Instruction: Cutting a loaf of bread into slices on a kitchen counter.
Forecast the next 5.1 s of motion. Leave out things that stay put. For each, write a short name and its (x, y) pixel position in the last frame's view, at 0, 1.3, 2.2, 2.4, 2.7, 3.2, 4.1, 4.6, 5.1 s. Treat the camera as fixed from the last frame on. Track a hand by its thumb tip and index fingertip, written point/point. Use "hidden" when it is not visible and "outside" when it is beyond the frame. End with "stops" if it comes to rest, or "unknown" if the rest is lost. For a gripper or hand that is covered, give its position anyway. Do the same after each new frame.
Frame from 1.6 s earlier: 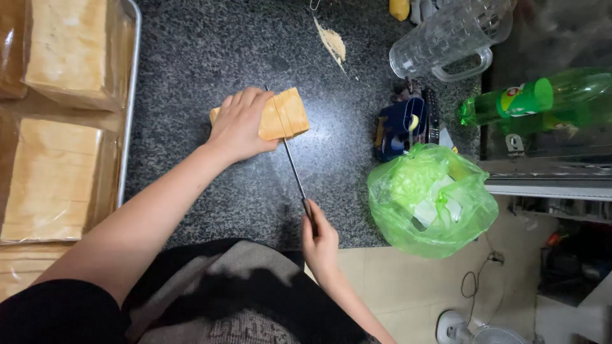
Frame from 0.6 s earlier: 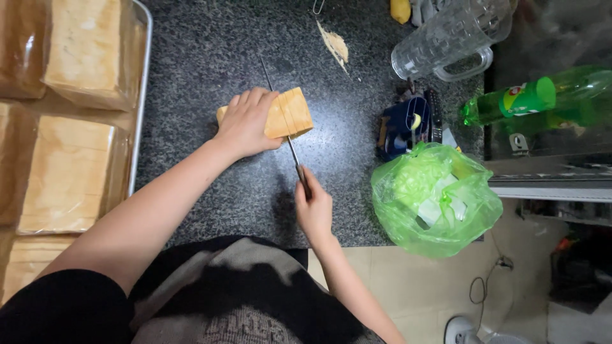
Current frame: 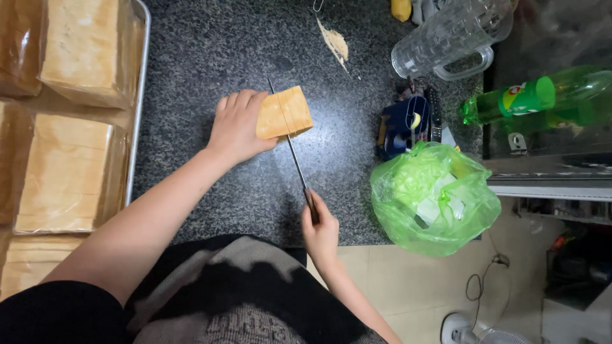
long bread knife: (293, 151) (290, 144) (293, 157) (286, 135) (283, 124) (283, 126) (282, 122) (289, 143) (290, 149)
right hand: (307, 207)/(310, 192) (304, 200)/(307, 186) (306, 213)/(311, 198) (299, 191)/(304, 177) (298, 183)/(301, 168) (298, 183)/(301, 169) (295, 177)/(299, 162) (303, 199)/(307, 189) (303, 205)/(307, 195)

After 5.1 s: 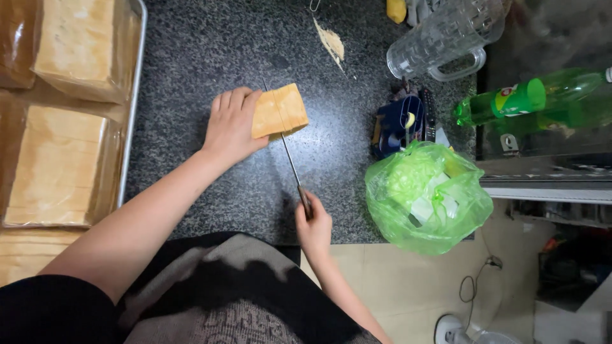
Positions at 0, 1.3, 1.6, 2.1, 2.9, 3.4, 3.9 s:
long bread knife: (287, 148) (276, 116) (287, 155) (276, 118) (277, 123) (277, 124) (287, 157)
right hand: (300, 204)/(304, 194) (288, 172)/(292, 161) (301, 211)/(305, 200) (289, 173)/(293, 162) (293, 182)/(297, 172) (292, 182)/(297, 172) (301, 215)/(304, 204)

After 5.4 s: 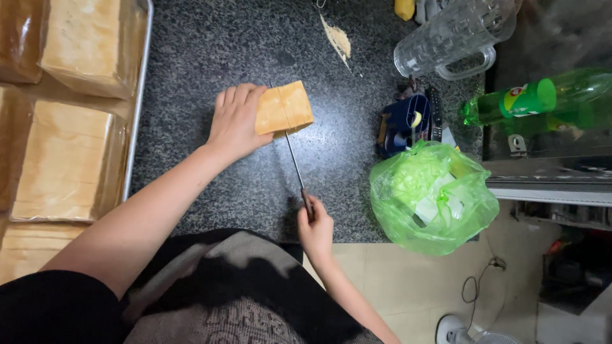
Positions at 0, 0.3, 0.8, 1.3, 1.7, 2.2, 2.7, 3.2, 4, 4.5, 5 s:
long bread knife: (291, 150) (281, 116) (291, 153) (281, 115) (289, 146) (286, 138) (279, 112) (291, 154) (290, 153) (284, 133) (284, 129)
right hand: (304, 208)/(307, 197) (294, 173)/(296, 166) (303, 211)/(306, 199) (292, 176)/(295, 165) (300, 206)/(305, 195) (298, 196)/(303, 185) (290, 169)/(292, 160) (304, 213)/(307, 201) (302, 211)/(304, 200) (297, 192)/(301, 180) (297, 187)/(298, 179)

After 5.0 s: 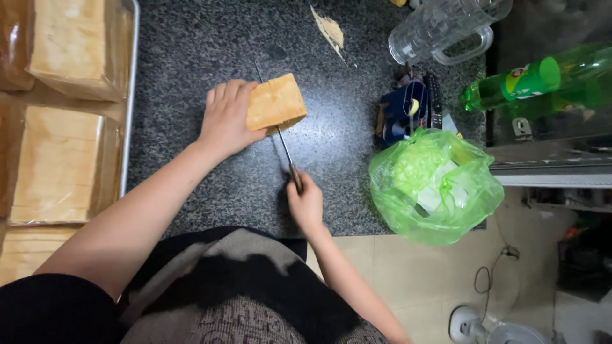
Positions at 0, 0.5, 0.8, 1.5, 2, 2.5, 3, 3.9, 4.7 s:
long bread knife: (277, 124) (286, 153) (275, 121) (283, 143) (283, 143) (273, 117) (282, 145) (279, 135) (278, 134)
right hand: (292, 182)/(294, 174) (300, 209)/(302, 196) (290, 176)/(293, 166) (297, 200)/(300, 189) (297, 197)/(298, 187) (288, 174)/(290, 164) (296, 202)/(299, 191) (293, 189)/(296, 178) (292, 183)/(295, 171)

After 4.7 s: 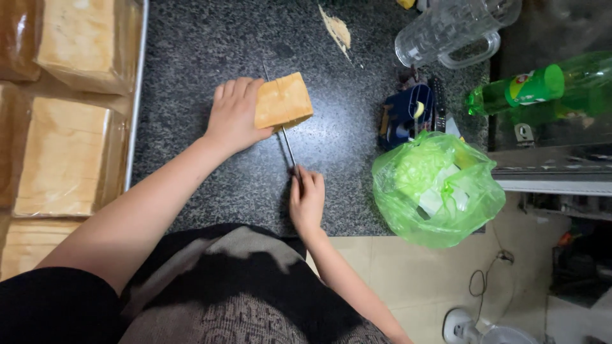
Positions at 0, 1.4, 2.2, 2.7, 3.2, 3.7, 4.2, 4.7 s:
long bread knife: (283, 130) (288, 152) (289, 154) (282, 133) (271, 104) (290, 157) (278, 123) (273, 112)
left hand: (268, 129)/(261, 81) (248, 145)/(228, 99) stops
right hand: (296, 179)/(299, 167) (301, 204)/(303, 187) (301, 207)/(302, 188) (295, 185)/(295, 167) (288, 159)/(287, 141) (303, 211)/(304, 193) (293, 177)/(292, 158) (289, 166)/(287, 147)

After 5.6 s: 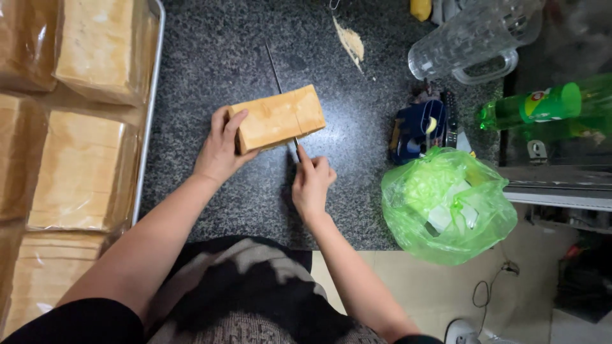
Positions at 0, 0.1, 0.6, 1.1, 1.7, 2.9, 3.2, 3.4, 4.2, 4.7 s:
long bread knife: (286, 114) (292, 110) (338, 143) (308, 120) (308, 148) (302, 153) (285, 98) (297, 138) (294, 123) (293, 114)
left hand: (256, 153)/(243, 111) (255, 154)/(241, 111) (284, 148)/(261, 92) (290, 139)/(283, 86) (289, 137)/(282, 88) (285, 137)/(280, 87) (286, 136)/(280, 87) (285, 136)/(278, 87) (285, 137)/(264, 81) (261, 149)/(246, 102)
right hand: (301, 169)/(300, 148) (304, 176)/(304, 156) (339, 192)/(347, 178) (321, 180)/(325, 163) (324, 207)/(328, 188) (316, 210)/(322, 193) (300, 153)/(302, 136) (310, 194)/(314, 179) (306, 181)/(310, 166) (303, 170)/(308, 153)

